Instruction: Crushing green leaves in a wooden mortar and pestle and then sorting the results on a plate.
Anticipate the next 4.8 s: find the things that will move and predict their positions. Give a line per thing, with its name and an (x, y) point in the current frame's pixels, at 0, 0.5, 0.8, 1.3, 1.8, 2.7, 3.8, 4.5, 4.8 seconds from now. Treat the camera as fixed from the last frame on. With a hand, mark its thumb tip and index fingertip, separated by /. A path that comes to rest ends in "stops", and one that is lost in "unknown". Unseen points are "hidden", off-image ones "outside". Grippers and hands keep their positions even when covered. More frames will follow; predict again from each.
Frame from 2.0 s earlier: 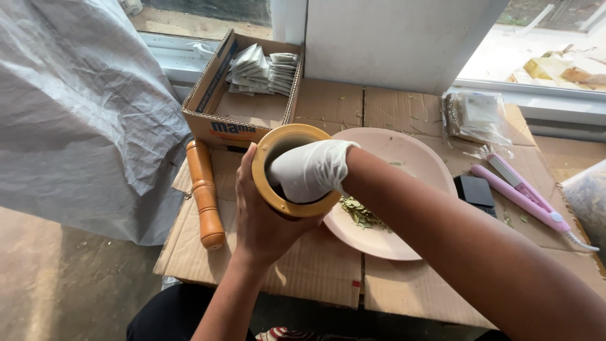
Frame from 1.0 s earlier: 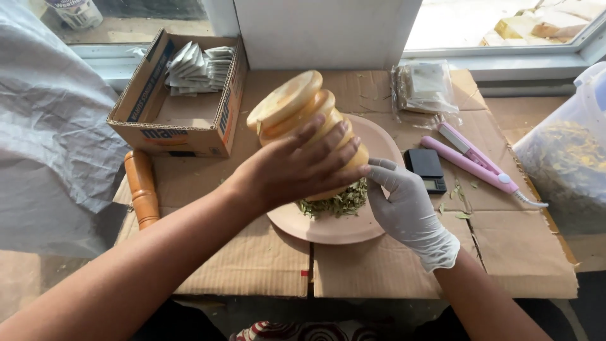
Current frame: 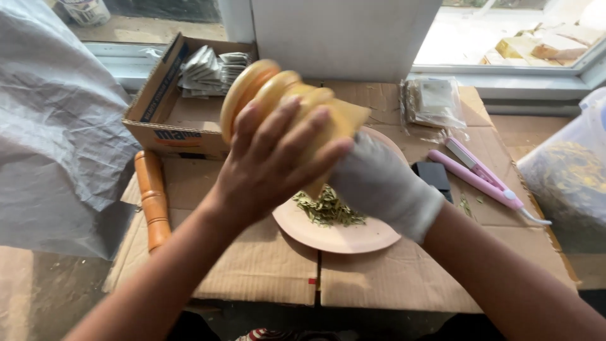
wooden mortar: (292, 123) (340, 124) (329, 129) (302, 128) (214, 160) (195, 164) stops
pile of crushed green leaves: (327, 206) (327, 206) (327, 206) (327, 206) (327, 206) (327, 206) (327, 206) (332, 191) (334, 190)
white plastic spoon: hidden hidden hidden hidden (346, 167) (346, 167) (324, 162) (334, 130) (328, 140)
left hand: (324, 148)/(343, 143) (365, 149)/(399, 159) (349, 155)/(384, 165) (312, 144)/(350, 143) (263, 188)/(144, 143) (248, 184)/(124, 143) (310, 163)/(310, 158) (302, 149)/(310, 144) (300, 146)/(309, 143)
right hand: (325, 156)/(301, 127) (357, 186)/(342, 159) (341, 176)/(327, 151) (363, 190)/(340, 185) (235, 153)/(247, 98) (239, 134)/(247, 92) (362, 172)/(351, 159) (338, 158)/(332, 144) (343, 158)/(322, 154)

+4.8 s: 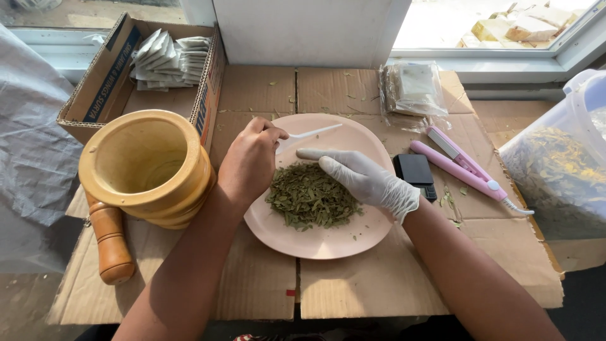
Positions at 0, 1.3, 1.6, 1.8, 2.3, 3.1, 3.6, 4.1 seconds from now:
pile of crushed green leaves: (312, 194) (320, 205) (320, 205) (320, 205) (320, 205) (320, 205) (320, 205) (325, 207)
white plastic spoon: (305, 135) (304, 166) (310, 168) (317, 168) stops
left hand: (275, 143)/(285, 139) (277, 155)/(288, 152) (291, 170)/(294, 164) (286, 169)/(290, 159) (274, 162)/(280, 149) (284, 165)/(292, 153) (316, 218)/(307, 197) (319, 225)/(311, 196)
right hand: (321, 157)/(298, 152) (336, 168)/(326, 157) (350, 189)/(344, 180) (362, 192)/(361, 183) (354, 194)/(368, 188) (331, 141)/(333, 132) (341, 197)/(338, 190) (334, 220)/(329, 208)

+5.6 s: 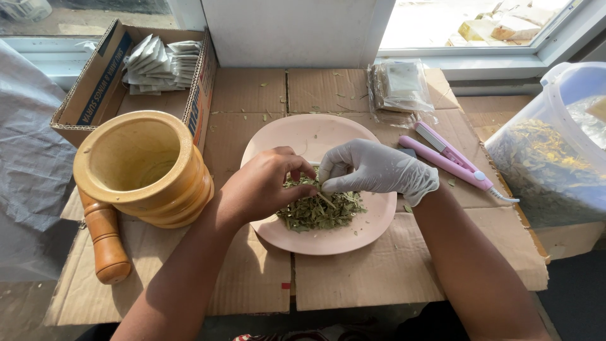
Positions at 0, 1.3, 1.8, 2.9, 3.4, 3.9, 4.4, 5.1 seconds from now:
thin pale stem: (325, 198) (315, 170) (313, 164) (312, 136) stops
left hand: (317, 190)/(313, 178) (308, 175)/(300, 175) (305, 167)/(297, 168) (298, 172)/(298, 172) (302, 176)/(307, 146) (303, 175)/(303, 120) (300, 167)/(300, 114) (296, 159)/(292, 138)
right hand: (321, 193)/(319, 188) (322, 180)/(320, 177) (320, 164)/(315, 161) (325, 195)/(323, 186) (323, 193)/(323, 190) (312, 174)/(313, 170) (313, 164)/(309, 159) (317, 144)/(314, 140)

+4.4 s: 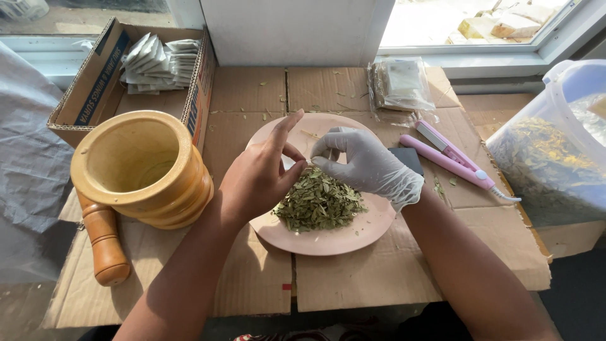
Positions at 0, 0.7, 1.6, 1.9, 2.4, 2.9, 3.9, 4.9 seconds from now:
pile of crushed green leaves: (318, 200) (318, 200) (316, 196) (319, 198) (324, 201) (329, 203) (336, 206) (318, 200)
left hand: (300, 168)/(300, 114) (296, 159)/(291, 138) (310, 237)/(297, 172) (308, 228)/(306, 179) (312, 223)/(315, 196) (322, 221)/(318, 215) (338, 226)/(337, 218) (312, 162)/(312, 157)
right hand: (313, 164)/(309, 160) (317, 144)/(314, 140) (340, 213)/(327, 177) (336, 211)/(330, 182) (333, 205)/(323, 184) (332, 201)/(323, 184) (331, 200)/(327, 190) (328, 198)/(322, 182)

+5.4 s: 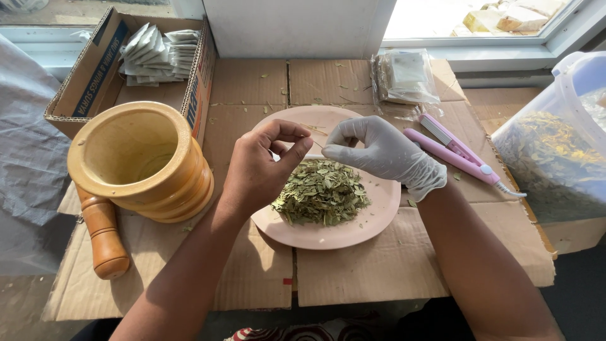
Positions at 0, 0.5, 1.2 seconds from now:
left hand: (307, 142)/(307, 137) (302, 136)/(303, 133) (315, 163)/(318, 152)
right hand: (321, 157)/(324, 159) (328, 139)/(328, 134) (329, 136)/(331, 139)

